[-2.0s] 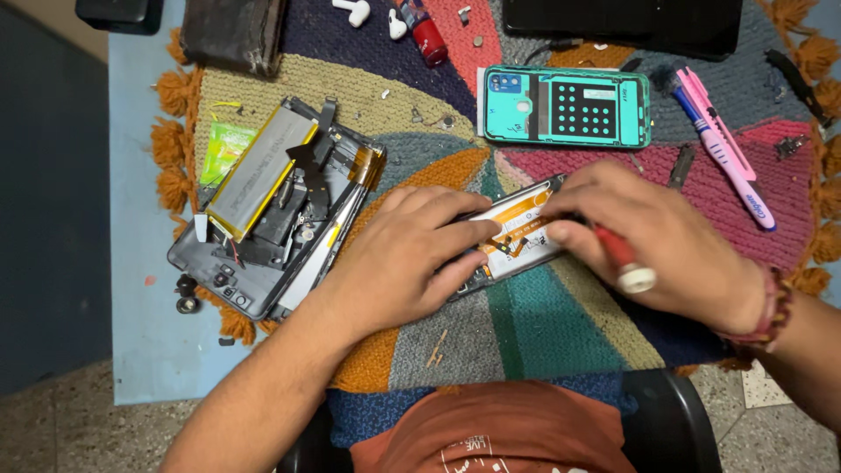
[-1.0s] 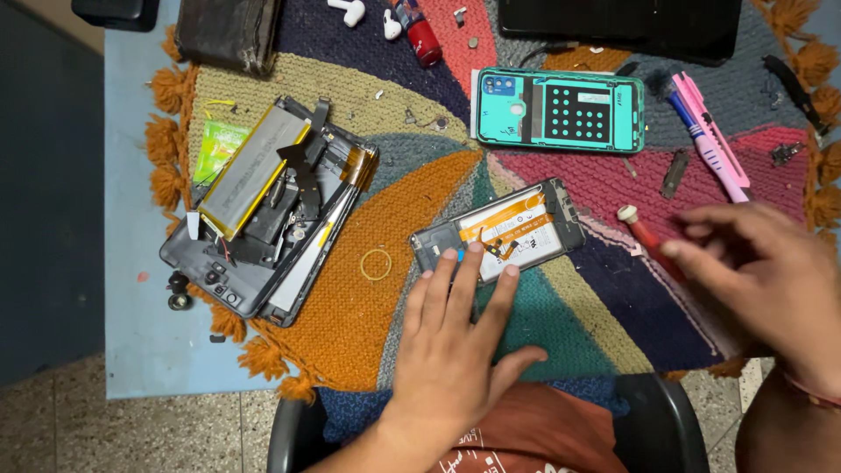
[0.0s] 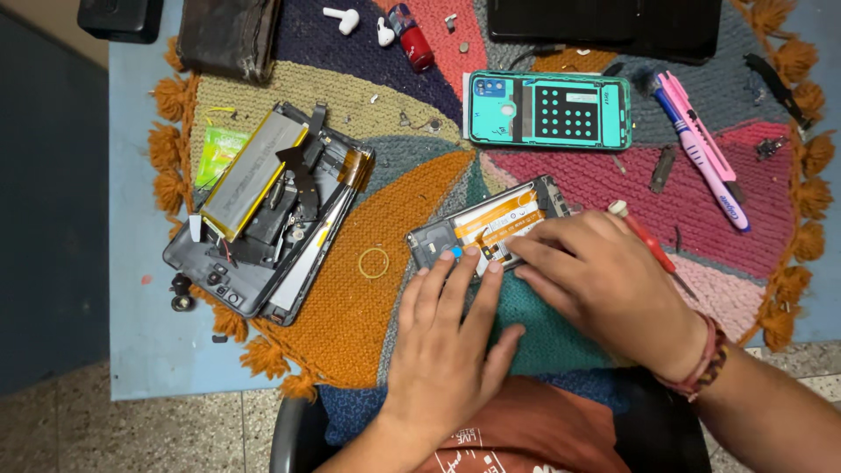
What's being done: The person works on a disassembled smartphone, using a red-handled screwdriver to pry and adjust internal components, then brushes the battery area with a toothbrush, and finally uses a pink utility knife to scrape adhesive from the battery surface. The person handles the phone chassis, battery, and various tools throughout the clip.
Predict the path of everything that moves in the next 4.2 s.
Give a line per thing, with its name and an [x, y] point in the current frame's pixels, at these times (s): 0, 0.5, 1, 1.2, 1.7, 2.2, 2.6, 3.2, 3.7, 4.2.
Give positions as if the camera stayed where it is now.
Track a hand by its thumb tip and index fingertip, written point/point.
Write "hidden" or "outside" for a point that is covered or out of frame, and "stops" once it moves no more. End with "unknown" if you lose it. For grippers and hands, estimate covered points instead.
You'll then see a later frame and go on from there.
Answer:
blue and pink toothbrush: [700, 159] [700, 159] [700, 159] [700, 159] [700, 159] [692, 145] [681, 149] [596, 258] [574, 292] [582, 296]
left hand: [517, 330]/[495, 266] [507, 327]/[493, 270] [510, 323]/[491, 260] [510, 320]/[488, 257] [508, 319]/[483, 255] [512, 316]/[480, 243] stops
right hand: [529, 280]/[517, 247] [520, 284]/[516, 264] [505, 258]/[501, 235] [506, 258]/[500, 231] [632, 187]/[639, 165] [688, 173]/[704, 151] [687, 173]/[697, 146] [617, 279]/[607, 243] [596, 323]/[576, 284] [603, 326]/[585, 288]

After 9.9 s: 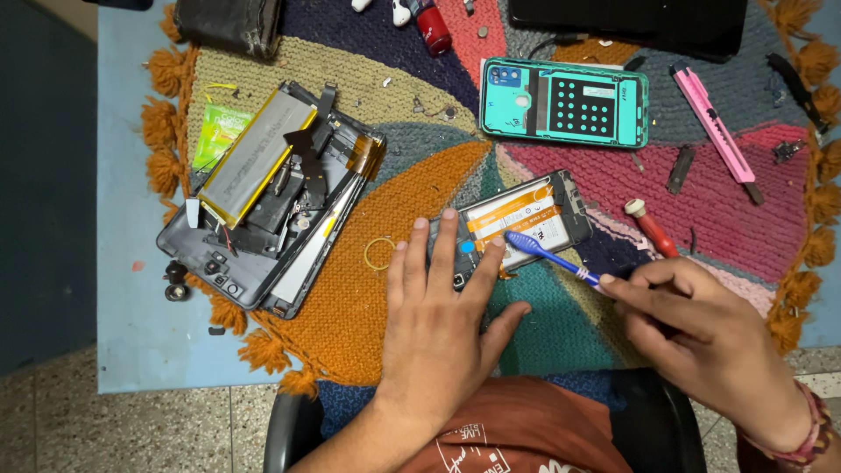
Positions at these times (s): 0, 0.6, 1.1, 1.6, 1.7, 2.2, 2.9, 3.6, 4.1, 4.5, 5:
right hand: [631, 317]/[613, 282] [631, 318]/[612, 284] [629, 317]/[610, 282] [629, 313]/[611, 280] [630, 312]/[612, 278] [622, 306]/[608, 271] [613, 316]/[595, 286] [617, 314]/[600, 280] [619, 317]/[602, 284] [624, 314]/[607, 278] [627, 315]/[610, 281]

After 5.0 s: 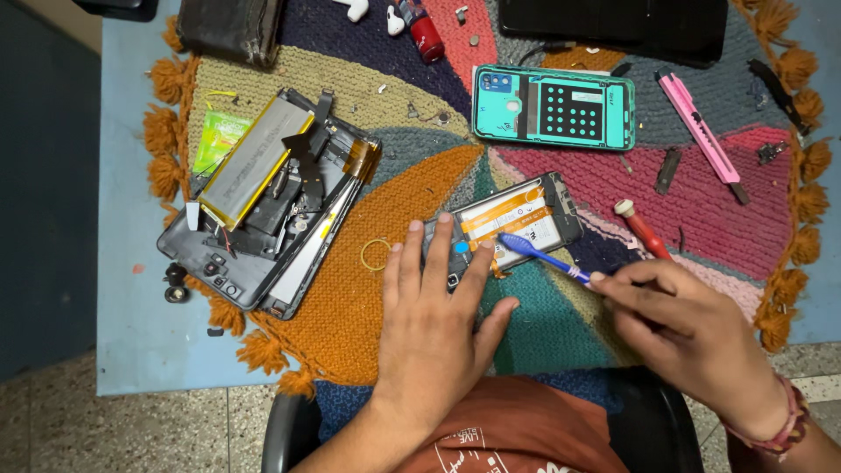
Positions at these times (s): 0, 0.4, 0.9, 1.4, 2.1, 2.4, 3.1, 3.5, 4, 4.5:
blue and pink toothbrush: [597, 286] [598, 282] [592, 285] [593, 289] [652, 212] [640, 212] stops
pink utility knife: [702, 133] [702, 133] [702, 133] [702, 133] [702, 133] [702, 128] [784, 165] [654, 292] [609, 296] [604, 297]
right hand: [619, 315]/[602, 282] [620, 313]/[600, 281] [618, 314]/[599, 281] [621, 318]/[599, 284] [671, 236]/[678, 208] [711, 178]/[727, 154] [756, 168]/[762, 177] [563, 268]/[575, 256] [532, 266]/[545, 255] [529, 262]/[540, 256]

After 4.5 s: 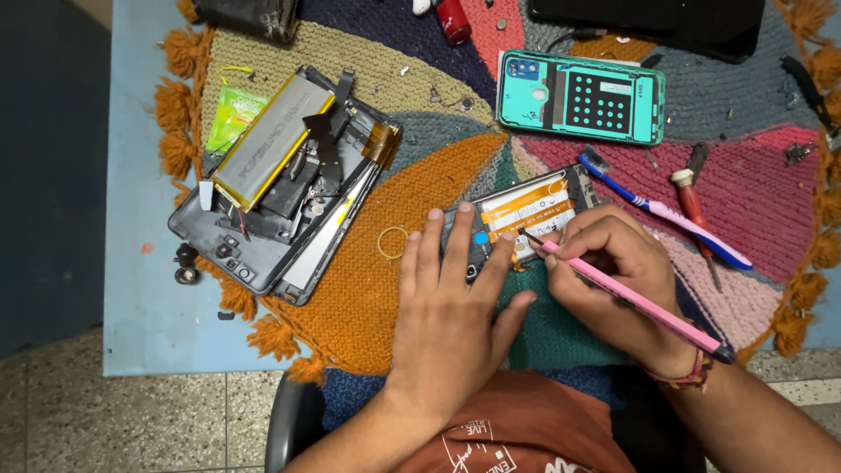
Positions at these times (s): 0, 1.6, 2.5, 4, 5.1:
pink utility knife: [631, 296] [644, 283] [642, 283] [634, 287] [635, 285]

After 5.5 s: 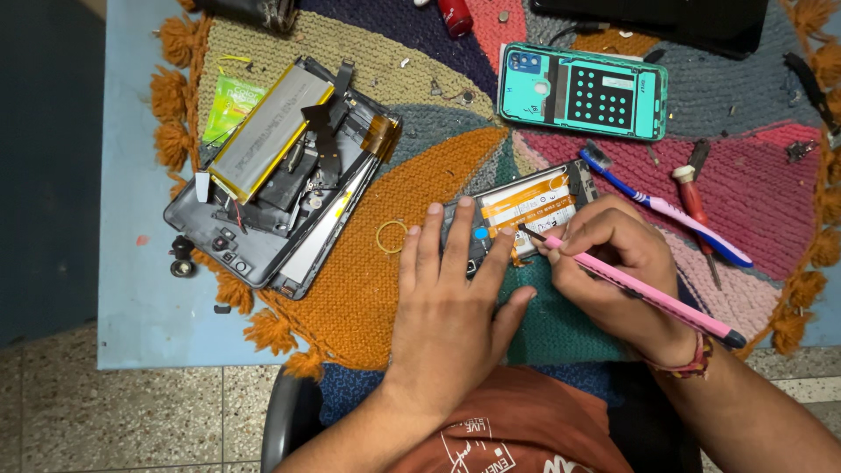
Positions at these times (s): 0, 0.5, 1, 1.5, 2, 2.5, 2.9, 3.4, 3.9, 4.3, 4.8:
pink utility knife: [637, 288] [637, 287] [638, 286] [640, 282] [643, 282] [643, 281] [646, 275] stops

